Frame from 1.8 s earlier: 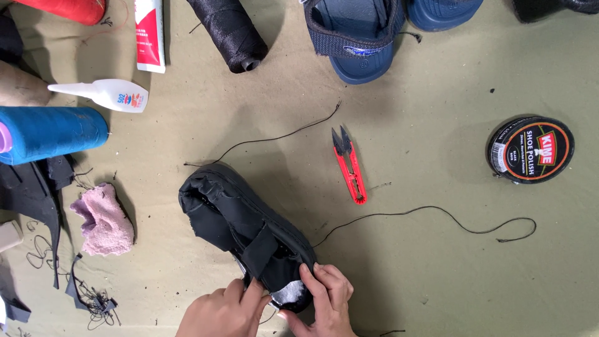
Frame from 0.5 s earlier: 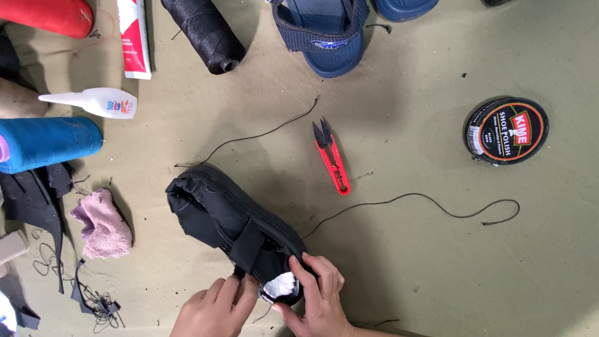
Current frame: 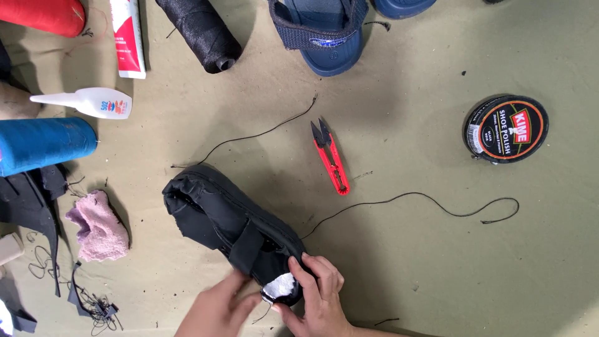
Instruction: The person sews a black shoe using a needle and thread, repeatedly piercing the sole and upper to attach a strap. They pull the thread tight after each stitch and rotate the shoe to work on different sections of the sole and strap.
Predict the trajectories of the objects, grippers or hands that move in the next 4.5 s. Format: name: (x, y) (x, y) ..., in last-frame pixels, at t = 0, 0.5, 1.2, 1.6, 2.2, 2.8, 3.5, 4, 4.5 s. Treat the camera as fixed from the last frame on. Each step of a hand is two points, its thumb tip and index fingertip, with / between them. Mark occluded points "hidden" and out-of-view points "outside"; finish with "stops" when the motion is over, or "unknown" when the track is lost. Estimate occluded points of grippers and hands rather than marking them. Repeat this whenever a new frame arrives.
black sandal: (235, 233) (234, 234) (236, 228) (236, 243) (218, 259) (212, 270) (219, 261) stops
wooden-handled sewing awl: hidden hidden (293, 251) (262, 281) (237, 302) (227, 315) (228, 310) stops
long black sewing thread: (416, 193) (416, 193) (416, 193) (416, 193) (416, 193) (416, 193) (392, 191) (347, 191) (335, 204)
left hand: (249, 299)/(259, 289) (260, 294)/(256, 278) (270, 285)/(262, 277) (250, 302)/(243, 297) (240, 310)/(233, 306) (233, 318)/(232, 311) (241, 308)/(236, 303) stops
right hand: (274, 303)/(294, 261) (274, 302)/(293, 262) (274, 303)/(295, 262) (285, 320)/(308, 261) (263, 336)/(274, 292) outside/(269, 299) (285, 310)/(284, 310) (304, 302)/(294, 306) (279, 312)/(265, 309)

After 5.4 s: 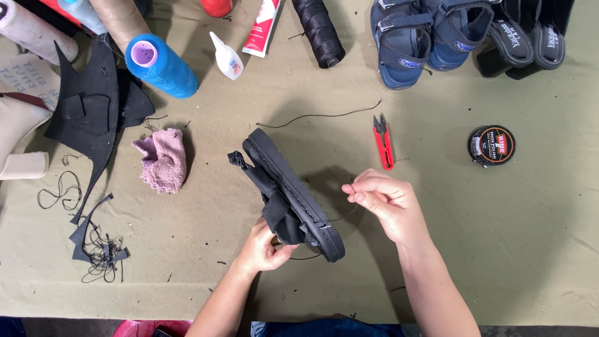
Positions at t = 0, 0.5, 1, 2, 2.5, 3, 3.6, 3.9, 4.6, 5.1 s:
black sandal: (288, 196) (288, 196) (287, 197) (288, 198) (293, 193) (292, 191) (285, 197) (281, 202) (273, 214) (274, 214)
wooden-handled sewing awl: (282, 240) (280, 240) (279, 241) (293, 243) (299, 239) (310, 233) (306, 243) (300, 248) (301, 257) (298, 257)
left hand: (296, 242)/(294, 234) (294, 242)/(292, 236) (294, 242)/(292, 235) (300, 247)/(298, 234) (307, 242)/(305, 227) (313, 237)/(310, 217) (308, 249)/(302, 228) (303, 255)/(300, 243) (305, 262)/(300, 244) (305, 261)/(301, 257)
right hand: (354, 197)/(347, 196) (348, 216)/(351, 205) (335, 232)/(335, 234) (348, 228)/(337, 226) (364, 222)/(345, 214) (354, 224)/(345, 209) (334, 233)/(340, 209) (333, 234)/(338, 213) (328, 233)/(331, 215) (328, 232)/(334, 214)

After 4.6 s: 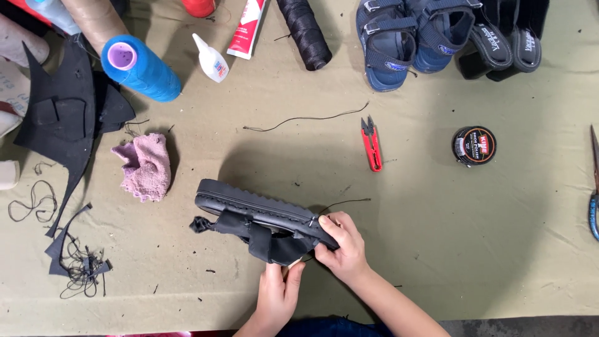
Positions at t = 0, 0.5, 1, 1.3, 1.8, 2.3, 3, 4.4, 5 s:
black sandal: (265, 220) (266, 221) (264, 222) (264, 223) (265, 224) (264, 225) (263, 228) (285, 201) (286, 203)
wooden-handled sewing awl: (294, 262) (291, 262) (287, 265) (285, 268) (282, 268) (287, 266) (284, 268) (285, 260) (273, 267)
long black sewing thread: (343, 202) (343, 202) (337, 203) (335, 204) (334, 204) (333, 205) (333, 205) (339, 215) (340, 195)
left hand: (298, 268)/(292, 249) (298, 266)/(293, 263) (297, 265)/(291, 258) (294, 268)/(291, 278) (294, 270)/(287, 267) (293, 272)/(288, 265) (289, 274)/(284, 279) (286, 273)/(278, 260) (274, 279)/(262, 271)
right hand: (321, 238)/(324, 220) (321, 236)/(326, 219) (322, 235)/(327, 217) (321, 237)/(326, 219) (320, 236)/(325, 220) (320, 238)/(325, 220) (316, 239)/(324, 221) (334, 217)/(341, 201) (330, 201)/(330, 198)

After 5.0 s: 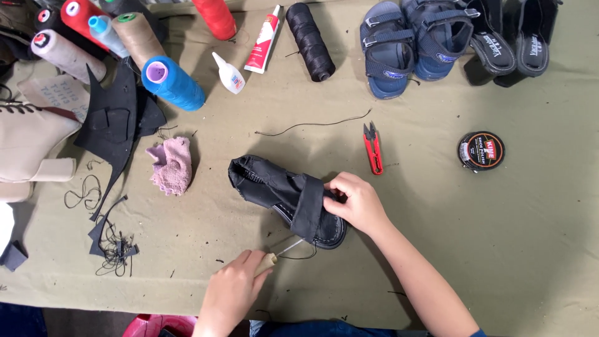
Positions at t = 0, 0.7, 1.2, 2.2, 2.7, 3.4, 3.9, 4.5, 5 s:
wooden-handled sewing awl: (272, 258) (263, 208) (259, 214) (310, 276) (303, 261) (284, 206) (291, 213) (292, 216) (267, 209)
long black sewing thread: (333, 192) (342, 195) (338, 185) (337, 187) (350, 188) (352, 188) (333, 185) (338, 187) (339, 246)
left hand: (272, 269)/(262, 261) (286, 219)/(274, 225) (283, 216)/(270, 224) (298, 279)/(307, 259) (299, 262)/(299, 260) (304, 210)/(297, 216) (308, 217)/(302, 220) (306, 223)/(300, 224) (287, 215)/(291, 202)
right hand: (328, 199)/(328, 196) (346, 185)/(348, 188) (324, 235)/(320, 234) (333, 221)/(338, 224) (347, 206)/(347, 208) (328, 210)/(333, 208) (309, 221)/(322, 186) (311, 223)/(331, 182) (382, 288)/(379, 245)

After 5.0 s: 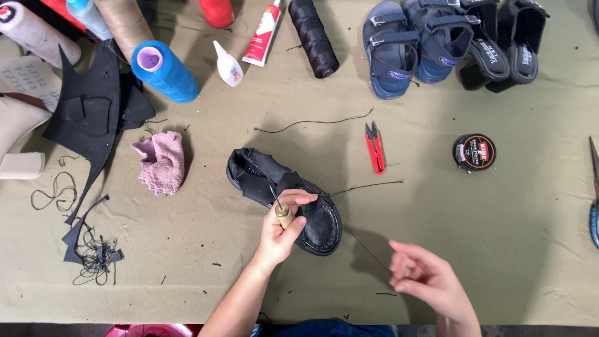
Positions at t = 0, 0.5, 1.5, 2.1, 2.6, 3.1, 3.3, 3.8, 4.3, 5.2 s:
wooden-handled sewing awl: (282, 210) (304, 242) (295, 175) (303, 173) (303, 174) (305, 172) (306, 172) (286, 170) (276, 211) (302, 220)
long black sewing thread: (365, 248) (364, 191) (332, 193) (373, 194) (389, 198) (398, 197) (398, 196) (424, 194) stops
left hand: (303, 216)/(308, 202) (317, 244)/(325, 240) (304, 174)/(307, 162) (307, 176)/(310, 161) (307, 175)/(310, 162) (308, 168)/(312, 159) (310, 167)/(312, 159) (300, 164)/(301, 158) (281, 207)/(290, 190) (303, 220)/(306, 208)
right hand: (394, 286)/(392, 245) (333, 255)/(330, 247) (341, 197)/(345, 208) (442, 177)/(443, 191) (471, 185)/(476, 200) (490, 188)/(495, 203) (493, 190)/(497, 201) (542, 207)/(538, 201) (339, 227)/(354, 210) (335, 225)/(342, 210)

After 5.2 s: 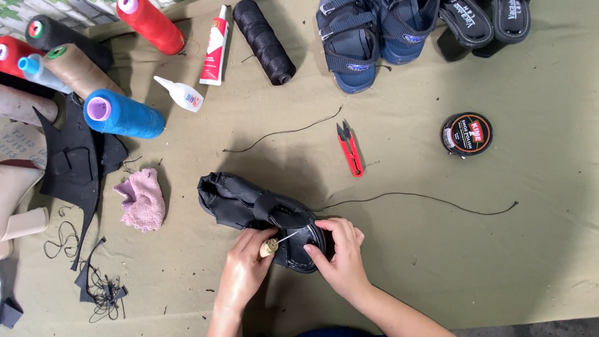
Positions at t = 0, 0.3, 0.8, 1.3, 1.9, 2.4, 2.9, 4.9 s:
wooden-handled sewing awl: (271, 245) (270, 250) (270, 252) (255, 253) (250, 241) (240, 231) (241, 231) (178, 210)
long black sewing thread: (412, 194) (412, 194) (412, 194) (412, 194) (394, 195) (389, 192) (392, 194) (408, 209)
left hand: (274, 245)/(274, 232) (271, 253)/(270, 247) (272, 251)/(273, 248) (275, 256)/(270, 263) (270, 242)/(268, 249) (264, 231)/(263, 237) (264, 233)/(263, 238) (187, 209)/(189, 196)
right hand: (307, 245)/(316, 226) (308, 244)/(316, 226) (308, 243)/(316, 226) (308, 242)/(316, 226) (322, 217)/(328, 226) (342, 192)/(344, 208) (351, 191)/(358, 203) unknown

